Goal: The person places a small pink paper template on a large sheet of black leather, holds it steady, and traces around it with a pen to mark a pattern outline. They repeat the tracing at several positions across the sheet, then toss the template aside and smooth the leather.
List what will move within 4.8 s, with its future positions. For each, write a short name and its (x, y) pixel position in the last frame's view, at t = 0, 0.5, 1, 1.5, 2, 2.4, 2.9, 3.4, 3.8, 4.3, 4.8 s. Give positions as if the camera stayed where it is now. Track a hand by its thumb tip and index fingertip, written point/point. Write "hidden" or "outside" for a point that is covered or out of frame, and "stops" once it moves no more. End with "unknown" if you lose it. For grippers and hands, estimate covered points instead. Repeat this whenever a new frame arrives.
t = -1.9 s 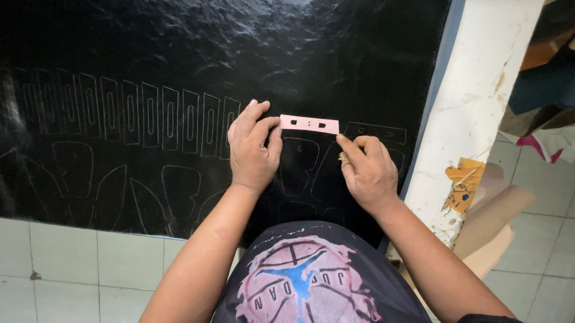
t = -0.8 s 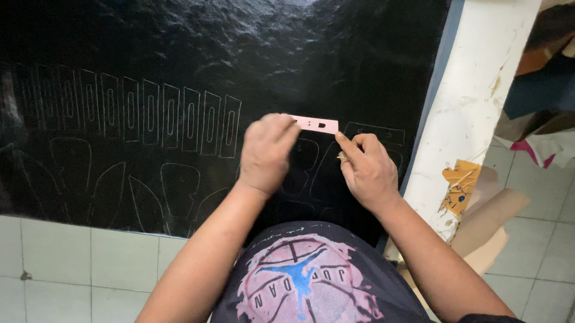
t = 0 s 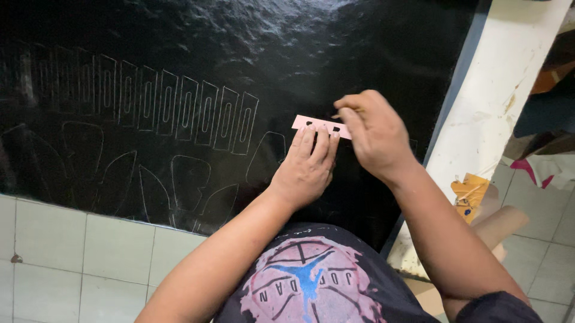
pink paper template with small holes: (322, 127) (301, 125) (304, 123) (327, 127) (342, 130) (341, 126) (344, 129) (323, 126) stops
thin gold pen: (337, 116) (300, 113) (311, 116) (372, 127) (372, 146) (345, 142) (351, 148) (362, 138) (359, 140) (353, 137) (348, 136)
left hand: (332, 164)/(334, 134) (333, 168)/(336, 144) (334, 168)/(335, 145) (332, 153)/(332, 140) (345, 130)/(332, 138) (347, 112)/(345, 110) (332, 133)/(332, 127) (321, 165)/(326, 134) stops
right hand: (344, 113)/(339, 107) (300, 118)/(300, 115) (310, 117)/(310, 113) (366, 129)/(366, 126) (367, 147)/(365, 143) (334, 142)/(329, 136) (338, 142)/(337, 141) (356, 137)/(353, 133) (353, 138)/(352, 136) (340, 134)/(336, 129) (336, 132)/(335, 129)

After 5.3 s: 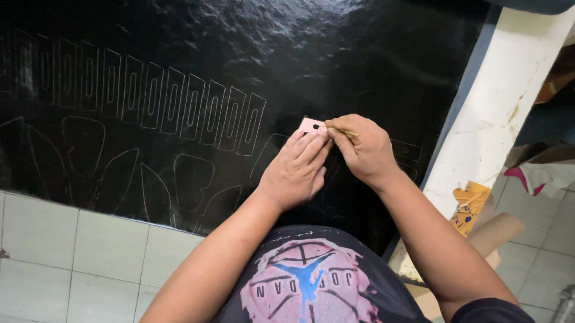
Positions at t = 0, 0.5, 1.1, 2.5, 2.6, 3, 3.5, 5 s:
pink paper template with small holes: (318, 127) (310, 126) (331, 122) (108, 285) (84, 295) (97, 290) hidden outside
thin gold pen: (342, 131) (328, 135) hidden (282, 126) (228, 127) (212, 123) (265, 122) outside
left hand: (324, 171)/(331, 138) (322, 171)/(327, 148) (316, 138)/(319, 114) (90, 301)/(93, 287) (64, 311)/(68, 297) (69, 284)/(77, 277) outside/(1, 255) outside
right hand: (331, 130)/(329, 124) (321, 133)/(319, 129) (381, 179)/(373, 162) (268, 129)/(284, 115) (220, 133)/(230, 115) (202, 124)/(215, 114) (258, 130)/(265, 128) outside

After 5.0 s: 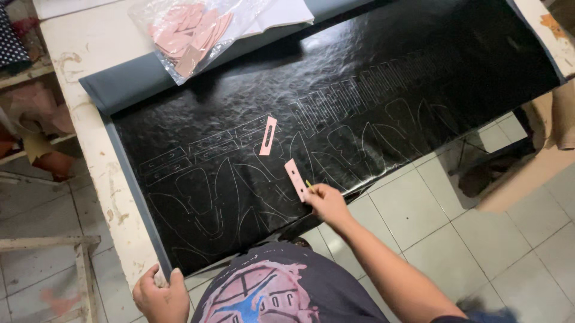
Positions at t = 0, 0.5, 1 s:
pink paper template with small holes: (296, 180) (272, 84) (272, 84)
thin gold pen: (310, 186) (325, 140) (378, 156)
left hand: (176, 264)/(152, 260) (187, 274)/(183, 279) (197, 259)/(190, 252)
right hand: (301, 192)/(300, 193) (318, 143)/(312, 140) (368, 159)/(372, 150)

